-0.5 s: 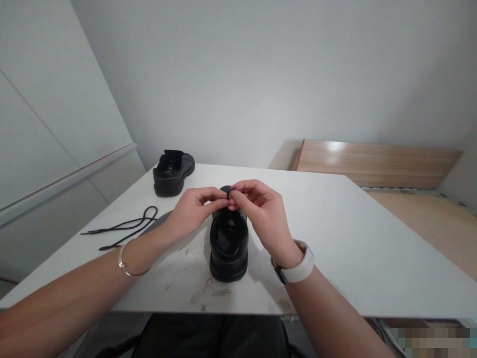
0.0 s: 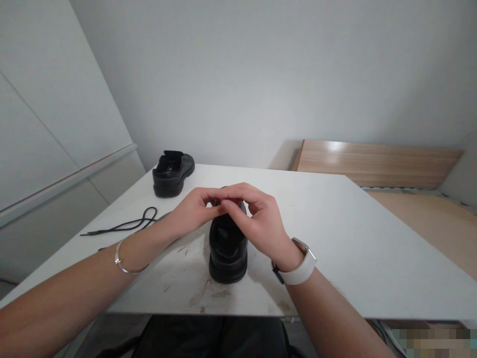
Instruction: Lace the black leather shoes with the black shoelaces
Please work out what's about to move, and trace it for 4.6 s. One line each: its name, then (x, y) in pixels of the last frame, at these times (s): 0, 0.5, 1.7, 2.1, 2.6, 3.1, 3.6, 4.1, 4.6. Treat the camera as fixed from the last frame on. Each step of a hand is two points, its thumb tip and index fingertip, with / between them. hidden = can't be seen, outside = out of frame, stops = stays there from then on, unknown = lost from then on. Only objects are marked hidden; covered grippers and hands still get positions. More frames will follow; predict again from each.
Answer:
black leather shoe: (228, 241) (228, 241) (228, 241) (225, 232) (246, 221) (314, 197) (317, 200) stops
black leather shoe: (173, 174) (173, 174) (173, 174) (173, 174) (173, 174) (173, 174) (203, 200) (231, 225) (234, 229)
black shoelace: (230, 206) (232, 214) (229, 210) (228, 208) (243, 202) (318, 184) (322, 189) stops
left hand: (236, 207)/(237, 206) (230, 205)/(233, 209) (220, 217)/(227, 223) (198, 194)/(198, 172) (166, 180)/(164, 168) (175, 184)/(168, 177) (206, 229)/(192, 235) (236, 253)/(224, 266) (170, 219)/(166, 208)
right hand: (224, 201)/(214, 201) (234, 202)/(223, 202) (239, 204)/(235, 205) (218, 234)/(227, 236) (255, 243)/(255, 243) (318, 212)/(316, 209) (324, 214)/(325, 206) stops

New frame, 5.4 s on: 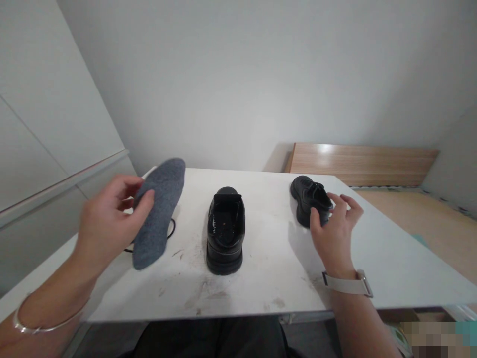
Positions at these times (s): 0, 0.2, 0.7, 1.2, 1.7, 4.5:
black leather shoe: (226, 231) (226, 231) (228, 231) (237, 235) (231, 232) (231, 240)
gray insole: (158, 213) (180, 216) (264, 207) (287, 214) (233, 218) hidden
left hand: (155, 193)/(148, 189) (167, 202)/(160, 194) (239, 265)/(234, 239) (235, 219)/(235, 210) (217, 207)/(237, 198) (221, 193)/(236, 199)
right hand: (314, 209)/(326, 194) (251, 236)/(273, 193) (258, 223)/(261, 221) (274, 220)/(273, 217) (244, 225)/(247, 229) unknown

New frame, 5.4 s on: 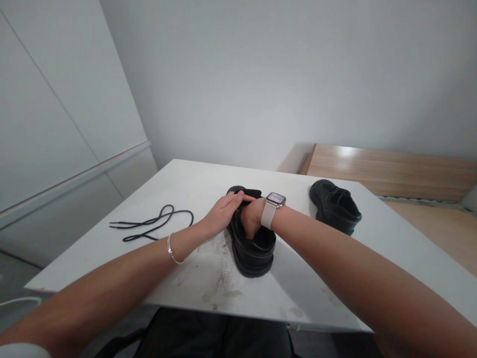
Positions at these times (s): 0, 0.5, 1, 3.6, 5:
black leather shoe: (250, 240) (240, 242) (242, 232) (242, 239) (242, 239)
black shoelace: (153, 224) (153, 224) (153, 224) (254, 250) (222, 247)
left hand: (245, 192)/(256, 202) (244, 189)/(253, 200) (175, 239)/(180, 215) (195, 221)/(197, 242) unknown

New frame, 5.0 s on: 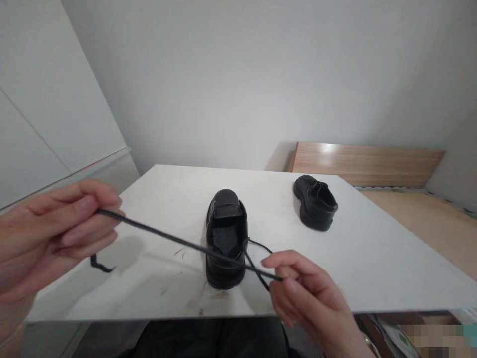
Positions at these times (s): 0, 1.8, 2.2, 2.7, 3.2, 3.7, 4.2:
black shoelace: (194, 246) (212, 197) (207, 209) stops
right hand: (282, 276)/(261, 268) (346, 142)/(335, 149) (272, 176)/(268, 177) (255, 190)/(249, 196) (249, 196)/(250, 197) (244, 200)/(244, 203) (243, 200)/(243, 204)

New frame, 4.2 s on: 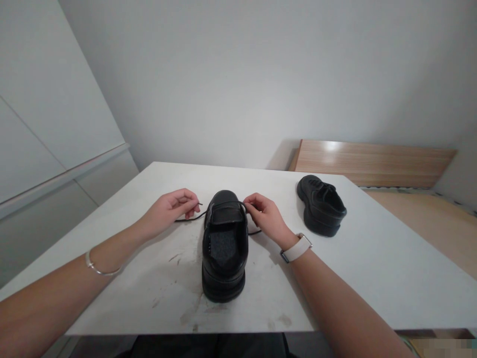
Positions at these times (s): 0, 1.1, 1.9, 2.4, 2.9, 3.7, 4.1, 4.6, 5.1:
black shoelace: (203, 214) (225, 200) stops
left hand: (200, 202)/(198, 206) (209, 211)/(208, 211) (214, 207)/(214, 210) (211, 209)/(213, 210) (209, 213)/(209, 215) (211, 210)/(210, 212) (212, 212)/(210, 215) (213, 210)/(211, 212) (214, 208)/(213, 209)

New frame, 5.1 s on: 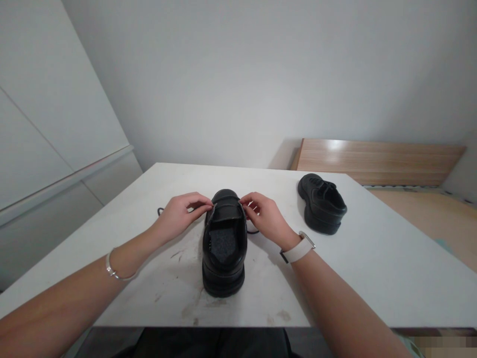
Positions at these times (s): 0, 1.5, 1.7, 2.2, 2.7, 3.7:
black shoelace: (226, 199) (222, 198) (217, 203) (216, 204) (194, 217) (197, 209)
left hand: (215, 206)/(213, 208) (209, 205)/(218, 205) (209, 205)/(216, 204) (216, 206)/(218, 210) (215, 205)/(215, 208) (220, 185)/(216, 186)
right hand: (246, 207)/(239, 206) (233, 203)/(231, 202) (241, 207)/(233, 205) (239, 203)/(234, 207) (239, 201)/(235, 204) (222, 185)/(224, 183)

